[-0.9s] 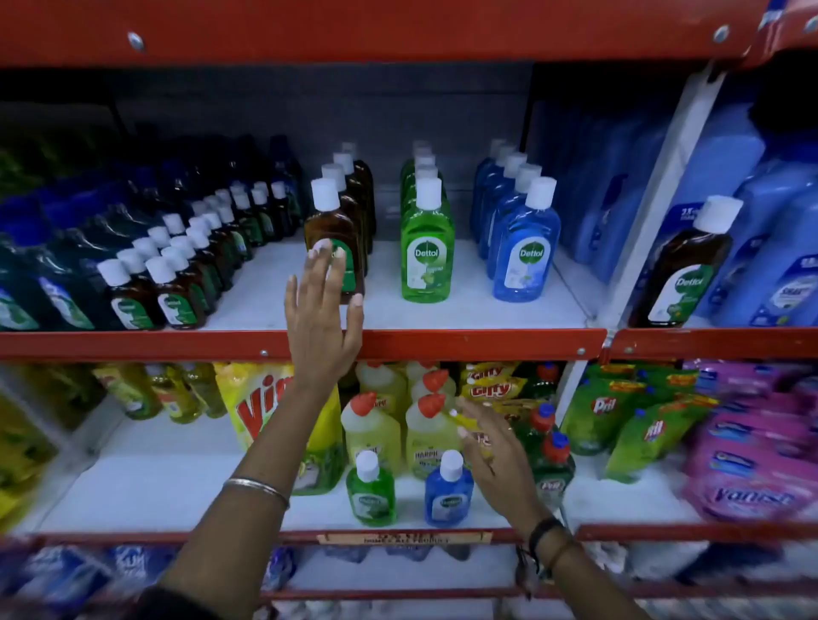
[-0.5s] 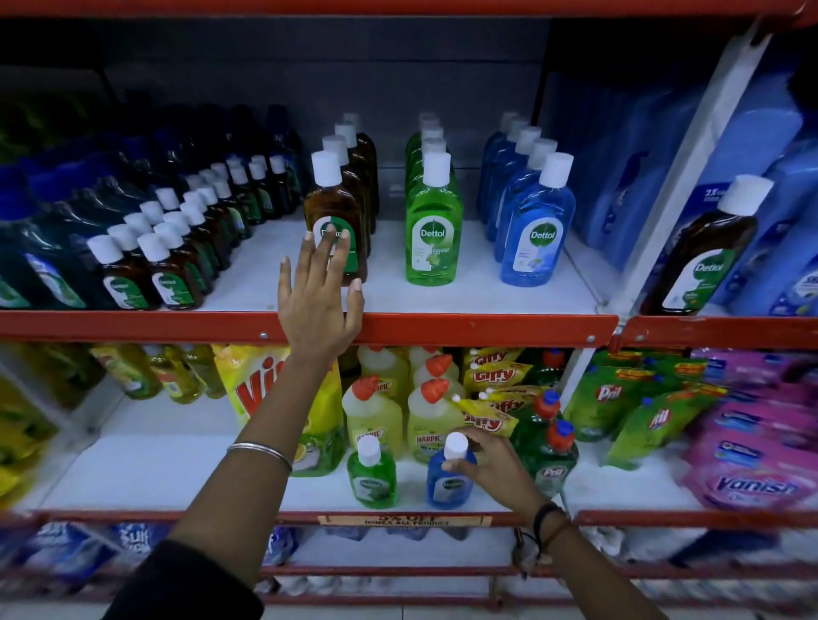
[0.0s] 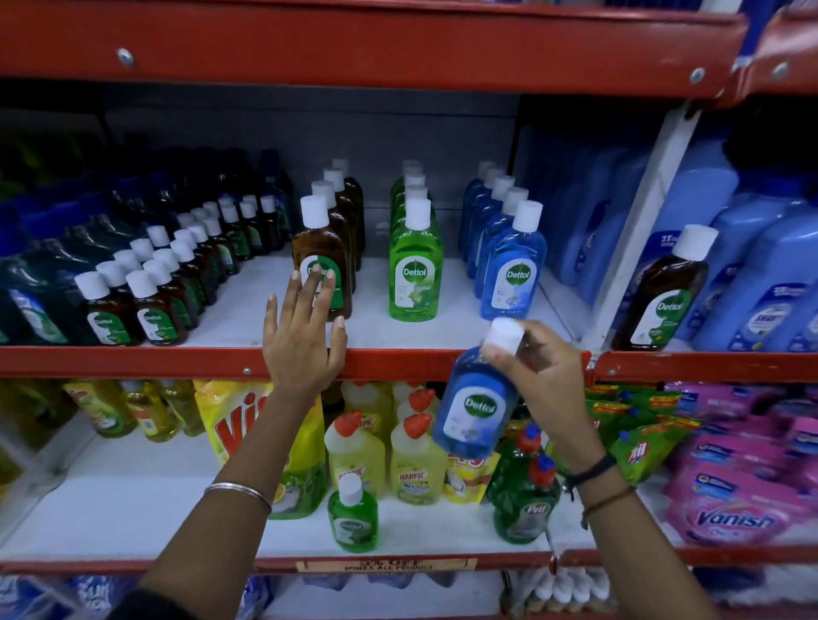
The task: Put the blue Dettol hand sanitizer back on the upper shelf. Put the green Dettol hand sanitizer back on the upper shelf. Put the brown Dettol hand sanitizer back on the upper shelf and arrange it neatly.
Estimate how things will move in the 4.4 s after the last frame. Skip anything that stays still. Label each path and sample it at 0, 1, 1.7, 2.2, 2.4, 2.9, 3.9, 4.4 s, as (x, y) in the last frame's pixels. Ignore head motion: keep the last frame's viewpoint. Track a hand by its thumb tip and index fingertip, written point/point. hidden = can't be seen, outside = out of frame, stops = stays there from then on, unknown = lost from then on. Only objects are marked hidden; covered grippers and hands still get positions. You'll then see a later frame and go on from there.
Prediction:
blue Dettol bottle: (477, 399) (518, 292) stops
green Dettol bottle: (353, 518) (353, 518) (349, 516) (376, 476) (398, 430) (426, 277) (416, 293) (416, 293)
right hand: (487, 349)/(493, 327) (521, 248)/(541, 224) (347, 506)/(356, 470) (377, 458)/(378, 429) (403, 391)/(405, 359) (432, 218)/(439, 195) (697, 220)/(715, 199) (669, 256)/(690, 243)

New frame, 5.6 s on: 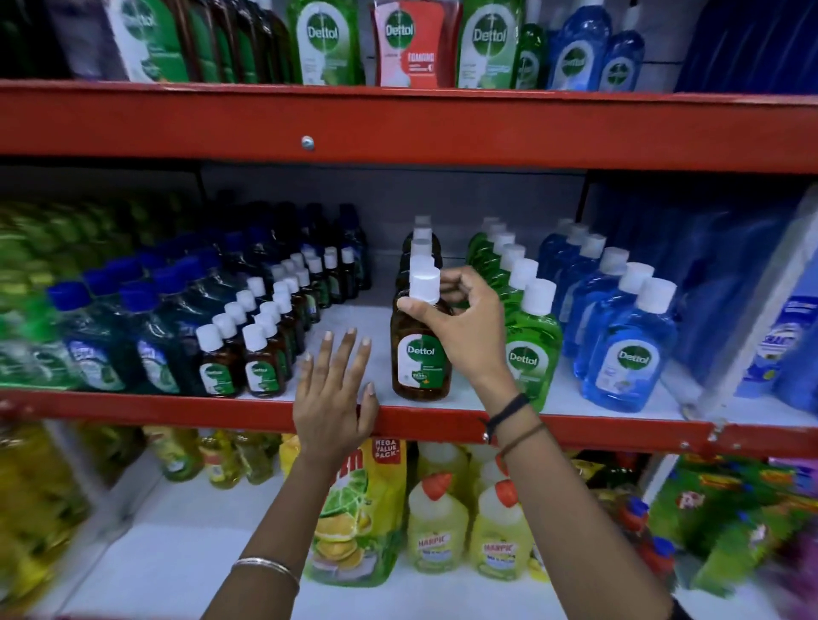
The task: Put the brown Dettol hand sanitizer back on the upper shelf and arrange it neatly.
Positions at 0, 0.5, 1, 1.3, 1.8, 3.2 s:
left hand: (367, 376)/(361, 334) (372, 372)/(363, 329) (389, 341)/(387, 313) (394, 347)/(381, 317) (503, 336)/(500, 315) (620, 336)/(624, 323)
right hand: (399, 297)/(426, 284) (441, 308)/(443, 290) (478, 343)/(445, 323) (475, 346)/(462, 326) (593, 362)/(564, 333) (749, 358)/(672, 333)

